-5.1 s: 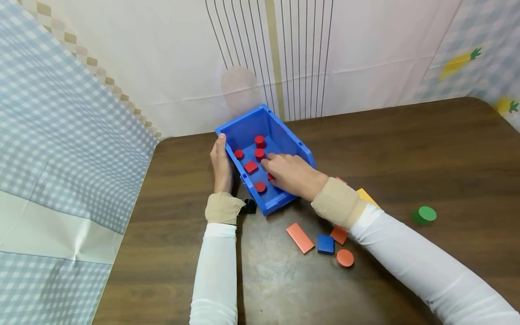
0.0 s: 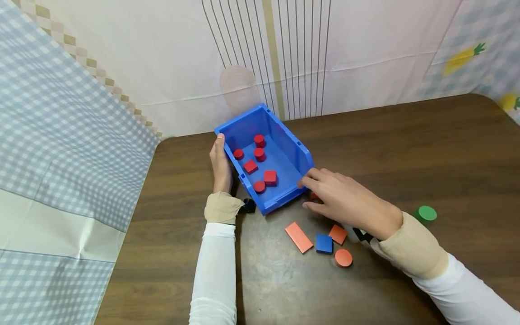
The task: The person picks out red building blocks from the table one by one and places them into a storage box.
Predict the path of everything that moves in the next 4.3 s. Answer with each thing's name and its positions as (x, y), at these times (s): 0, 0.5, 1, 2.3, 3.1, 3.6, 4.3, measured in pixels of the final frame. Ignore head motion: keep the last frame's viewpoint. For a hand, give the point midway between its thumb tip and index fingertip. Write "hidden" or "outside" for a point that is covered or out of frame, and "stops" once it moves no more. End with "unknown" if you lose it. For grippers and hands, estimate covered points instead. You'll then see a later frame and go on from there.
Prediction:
right hand: (304, 197) (308, 202) (314, 204) (336, 194) (338, 196) (353, 194) (371, 199)

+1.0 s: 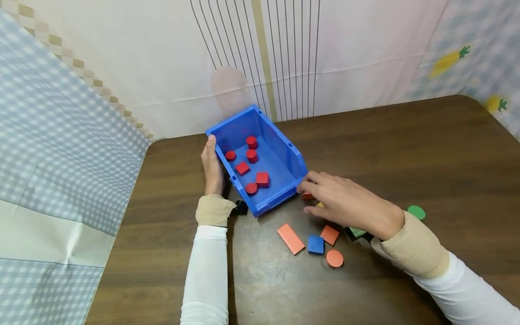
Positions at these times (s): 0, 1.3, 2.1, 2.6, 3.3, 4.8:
right hand: (305, 205) (327, 195) (329, 197) (344, 194) (362, 199) unknown

